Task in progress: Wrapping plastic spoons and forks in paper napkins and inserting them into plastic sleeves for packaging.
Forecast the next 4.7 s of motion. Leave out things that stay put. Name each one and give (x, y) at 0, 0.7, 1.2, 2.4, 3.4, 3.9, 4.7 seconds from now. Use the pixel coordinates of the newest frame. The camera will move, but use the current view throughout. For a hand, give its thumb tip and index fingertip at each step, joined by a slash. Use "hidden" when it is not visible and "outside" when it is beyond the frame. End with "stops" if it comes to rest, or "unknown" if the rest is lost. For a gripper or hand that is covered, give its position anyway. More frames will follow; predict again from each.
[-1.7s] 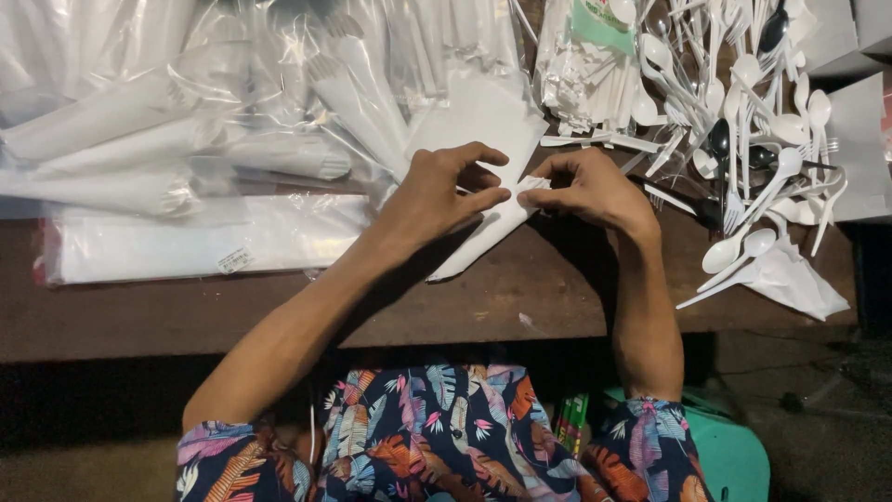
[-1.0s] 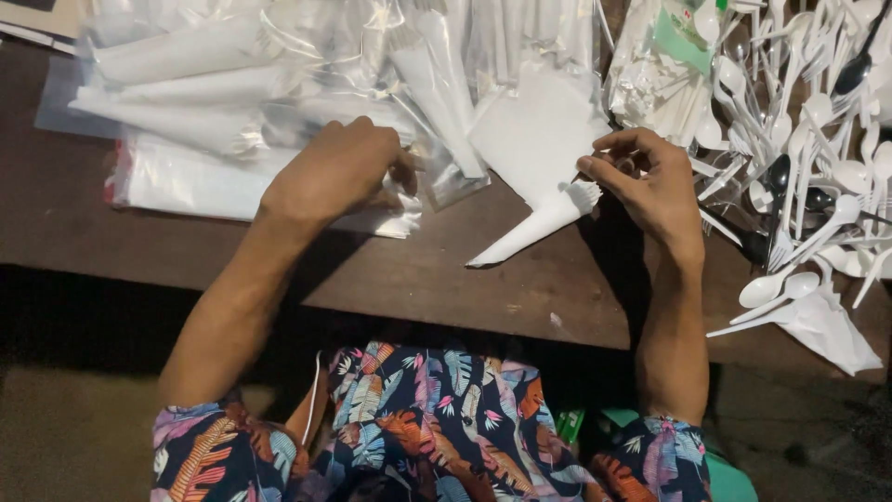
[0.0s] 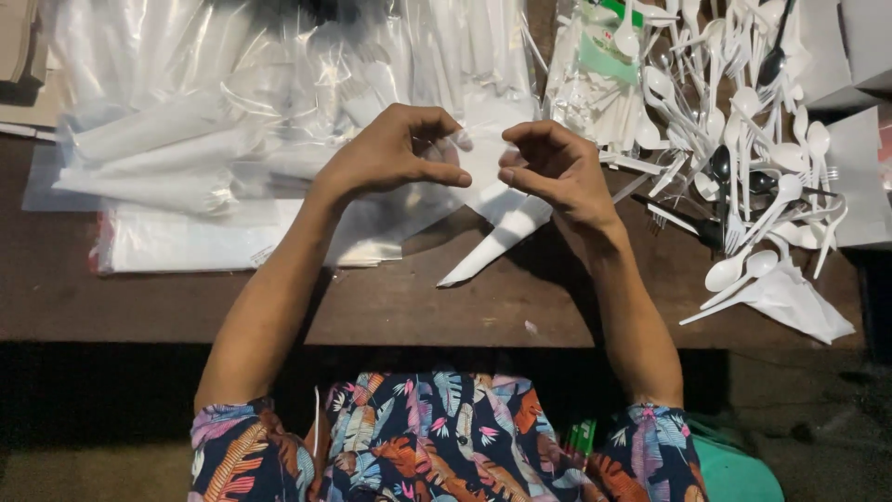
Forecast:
napkin-wrapped cutlery bundle: (499, 241) (499, 241) (499, 243) (521, 226) (528, 213) (514, 216) (509, 224)
clear plastic sleeve: (397, 212) (426, 211) (433, 180) (420, 221) (415, 212) stops
left hand: (473, 193)/(467, 152) (491, 173)/(483, 160) (470, 139)/(474, 134) (509, 243)/(497, 230) (509, 231)/(527, 185) (496, 238)/(516, 155) (507, 203)/(506, 160)
right hand: (500, 178)/(509, 135) (502, 174)/(514, 169) (526, 212)/(517, 198) (536, 205)/(550, 198) (551, 198)/(572, 190) (537, 204)/(557, 196) (551, 204)/(571, 196)

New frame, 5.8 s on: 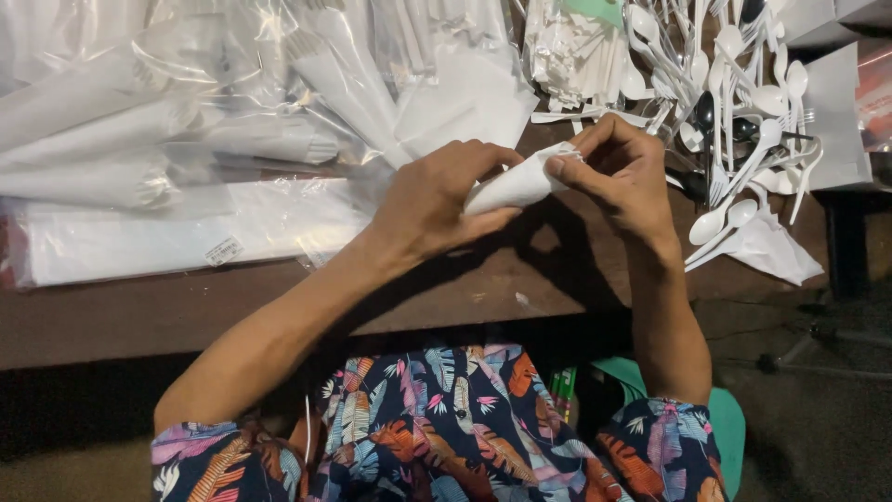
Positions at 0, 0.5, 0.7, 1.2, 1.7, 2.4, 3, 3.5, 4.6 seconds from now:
napkin-wrapped cutlery bundle: (510, 185) (507, 175) (496, 182) (503, 175) (500, 144) (579, 67) (625, 69) (616, 81) (521, 127)
clear plastic sleeve: (383, 188) (386, 186) (380, 187) (392, 182) (403, 179) (419, 171) (445, 163) (435, 170) (445, 197)
left hand: (517, 214)/(518, 161) (486, 198)/(521, 132) (486, 208)/(500, 128) (493, 181)/(495, 137) (502, 149)/(489, 117) (469, 140)/(442, 91) (480, 127)/(476, 116) (482, 143)/(477, 129) (491, 164)/(487, 119)
right hand: (552, 165)/(577, 158) (532, 162)/(559, 158) (525, 168)/(556, 163) (531, 154)/(564, 149) (519, 141)/(522, 120) (618, 59)/(624, 50) (668, 59)/(675, 50) (652, 69)/(662, 62) (552, 118)/(562, 105)

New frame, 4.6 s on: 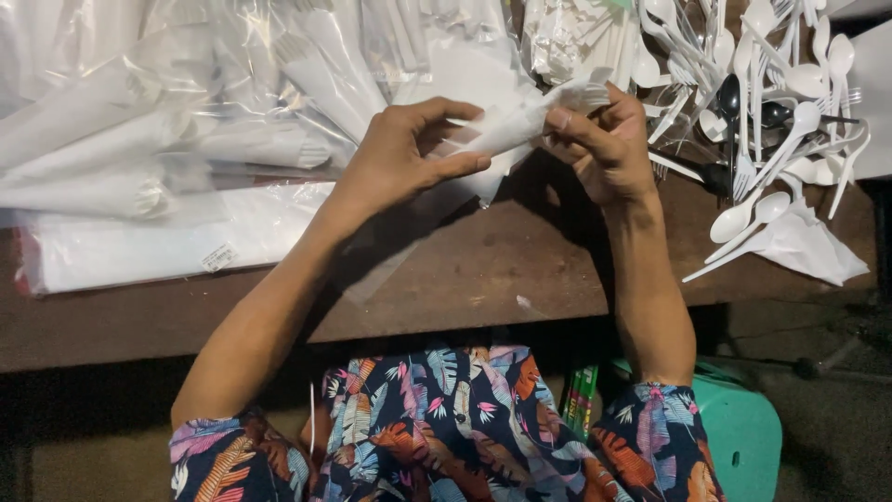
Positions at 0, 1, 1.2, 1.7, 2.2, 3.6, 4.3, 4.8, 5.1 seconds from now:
napkin-wrapped cutlery bundle: (519, 127) (462, 174) (461, 175) (458, 175) (452, 179) (447, 171) (454, 165) (451, 165) (444, 166)
clear plastic sleeve: (439, 202) (444, 188) (444, 188) (450, 181) (455, 178) (480, 151) (481, 147) (481, 148) (470, 149)
paper-wrapped toothpick: hidden hidden hidden hidden hidden hidden (622, 95) (615, 73) (623, 80)
left hand: (485, 168)/(481, 120) (488, 148)/(485, 133) (487, 149)/(486, 137) (485, 142)/(480, 131) (485, 143)/(479, 132) (475, 142)/(481, 131) (484, 127)/(484, 122) (480, 128)/(481, 122) (473, 127)/(476, 124)
right hand: (552, 116)/(564, 102) (523, 132)/(526, 128) (510, 145)/(515, 142) (499, 155)/(507, 126) (481, 172)/(483, 161) (636, 98)/(603, 105) (638, 101)/(634, 90) (641, 81)/(649, 78) (657, 80)/(659, 72)

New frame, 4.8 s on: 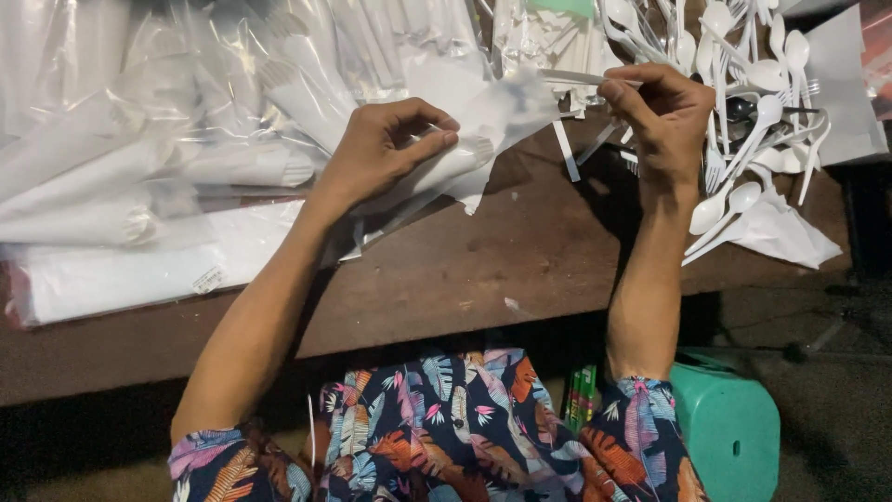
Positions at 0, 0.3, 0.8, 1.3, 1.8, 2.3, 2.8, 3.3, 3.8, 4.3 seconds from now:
napkin-wrapped cutlery bundle: (429, 174) (423, 176) (420, 189) (434, 186) (421, 182) (431, 175) (448, 141) (438, 110) outside (416, 6)
clear plastic sleeve: (457, 156) (447, 158) (452, 160) (449, 156) (438, 145) (447, 138) (451, 89) (428, 76) outside outside
paper-wrapped toothpick: (580, 78) (587, 84) (498, 91) (470, 82) hidden hidden hidden hidden hidden hidden
left hand: (454, 137)/(455, 132) (448, 137)/(451, 134) (446, 144)/(453, 133) (446, 135)/(455, 130) (437, 126)/(446, 116) (435, 128)/(439, 114) (448, 143)/(449, 128) (438, 117)/(429, 102) (458, 189)/(446, 178) (453, 187)/(450, 178)
right hand: (605, 84)/(612, 81) (619, 82)/(621, 75) (525, 84)/(535, 70) (513, 60)/(487, 70) (551, 113)/(464, 84) (478, 100)/(469, 86) (505, 103)/(542, 33) (448, 184)/(452, 177) (391, 4)/(405, 16) (443, 13)/outside

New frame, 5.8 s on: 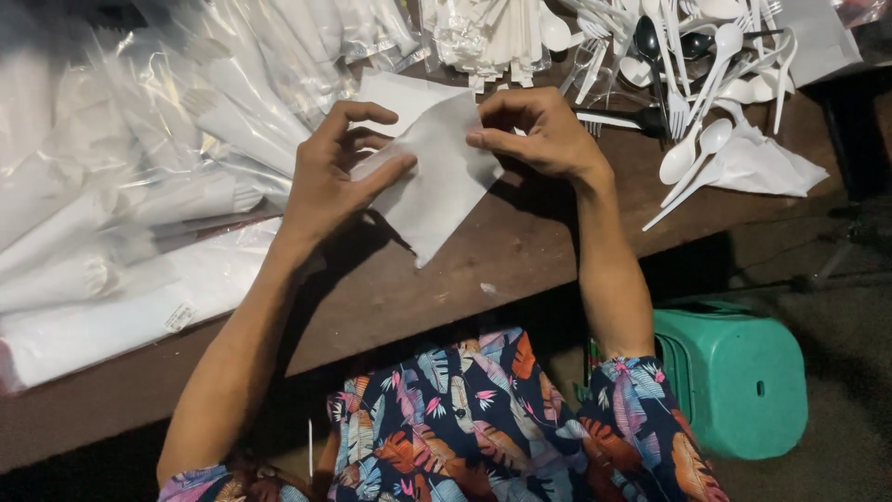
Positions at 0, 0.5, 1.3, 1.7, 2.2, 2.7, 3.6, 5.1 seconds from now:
white paper napkin: (432, 179) (456, 206) (451, 229) stops
stack of white napkins: (407, 109) (407, 109) (407, 109) (407, 109) (399, 141) (397, 125) stops
left hand: (411, 162)/(391, 121) (427, 191)/(387, 183) (446, 240)/(428, 170) (442, 242)/(421, 157) (437, 246)/(430, 185) (448, 254)/(462, 198) (473, 212)/(455, 155) outside
right hand: (468, 141)/(472, 136) (453, 155)/(447, 134) (507, 94)/(493, 64) (493, 106)/(496, 92) (432, 145)/(438, 97) (435, 91)/(435, 63) (632, 5)/(627, 4) (704, 25)/(727, 2)

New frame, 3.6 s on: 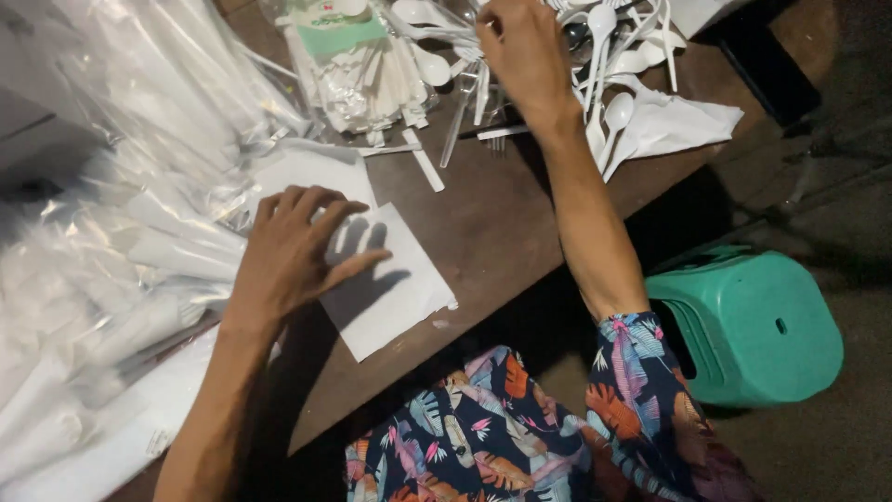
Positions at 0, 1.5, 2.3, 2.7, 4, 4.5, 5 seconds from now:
white plastic spoon: hidden outside (312, 148) (321, 269) (366, 267) (316, 267) hidden
white plastic fork: hidden (565, 6) (341, 128) (330, 265) (369, 264) (318, 266) hidden
left hand: (387, 261)/(358, 213) outside (275, 128)/(293, 126) (282, 261)/(284, 244) (299, 260)/(301, 253) (305, 263)/(291, 253) (359, 271)/(343, 248)
right hand: (480, 23)/(476, 24) (562, 14)/outside (349, 140)/(346, 119) (354, 271)/(348, 258) (377, 236)/(359, 214) (366, 298)/(347, 300) (385, 271)/(379, 249)

